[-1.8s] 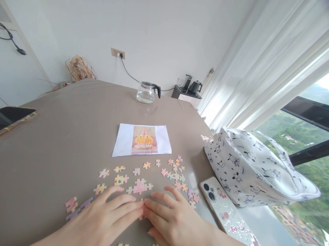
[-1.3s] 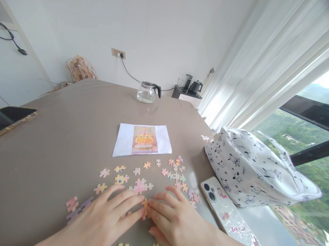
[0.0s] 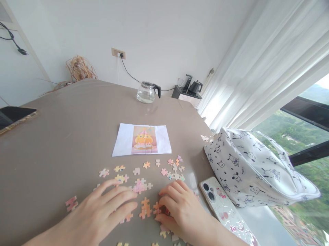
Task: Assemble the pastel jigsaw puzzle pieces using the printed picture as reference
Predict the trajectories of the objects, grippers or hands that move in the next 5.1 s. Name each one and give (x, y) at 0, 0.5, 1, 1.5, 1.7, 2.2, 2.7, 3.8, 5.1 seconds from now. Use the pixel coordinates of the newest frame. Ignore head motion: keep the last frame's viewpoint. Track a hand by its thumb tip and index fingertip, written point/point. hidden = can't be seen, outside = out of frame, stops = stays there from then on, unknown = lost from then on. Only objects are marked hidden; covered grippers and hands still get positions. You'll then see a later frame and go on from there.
orange-pink puzzle piece: (157, 208) (159, 210) (135, 214) (134, 215) (132, 217) (133, 216) (133, 216) (136, 217) (138, 215)
peach puzzle piece: (129, 217) (128, 217) (123, 217) (122, 218) (122, 219) (121, 219) (121, 219) hidden hidden
left hand: outside/(139, 211) outside/(129, 217) outside/(125, 223) outside/(124, 226) outside/(124, 225) outside/(126, 223) outside/(123, 224) outside/(136, 220) outside/(142, 220)
right hand: (157, 213)/(160, 208) (159, 212)/(160, 210) (134, 219)/(138, 212) (133, 221)/(139, 213) (131, 218)/(137, 216) (136, 225)/(140, 216) (140, 226)/(142, 217) (145, 216)/(144, 205) (147, 216)/(144, 216)

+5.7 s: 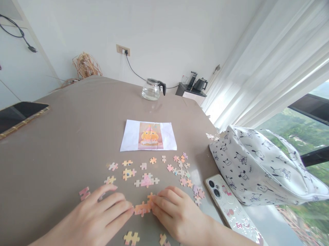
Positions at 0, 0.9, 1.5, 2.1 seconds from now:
left hand: outside/(133, 216) outside/(134, 215) outside/(136, 212) (124, 235)/(136, 210)
right hand: (156, 211)/(152, 210) (154, 225)/(155, 214) (158, 213)/(153, 208) (157, 217)/(150, 205)

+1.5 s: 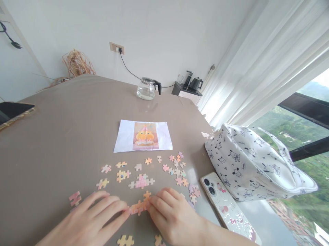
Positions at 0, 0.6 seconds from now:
left hand: outside/(131, 214) (118, 238)/(131, 212)

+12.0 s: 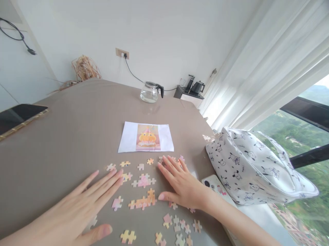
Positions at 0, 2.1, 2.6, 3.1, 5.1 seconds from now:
left hand: (109, 227)/(123, 184) (116, 193)/(125, 164) unknown
right hand: (156, 200)/(158, 165) (156, 187)/(154, 162) outside/(142, 198) (155, 209)/(147, 183) (160, 171)/(160, 171)

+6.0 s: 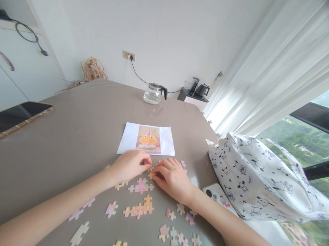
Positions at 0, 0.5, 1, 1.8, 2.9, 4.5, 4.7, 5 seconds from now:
orange puzzle piece: (152, 176) (156, 177) (157, 177) hidden (158, 177) (158, 177) (158, 177) hidden
yellow puzzle piece with dark spot: hidden hidden (123, 166) (154, 168) (153, 170) (156, 169) stops
left hand: (153, 165)/(146, 166) (139, 162)/(139, 164) (116, 168)/(121, 166) (155, 168)/(152, 166) (147, 167)/(148, 168) unknown
right hand: (156, 176)/(155, 175) (162, 176)/(160, 176) (161, 174)/(160, 175) (154, 175)/(157, 171) (161, 169)/(160, 175) (162, 169)/(160, 169) stops

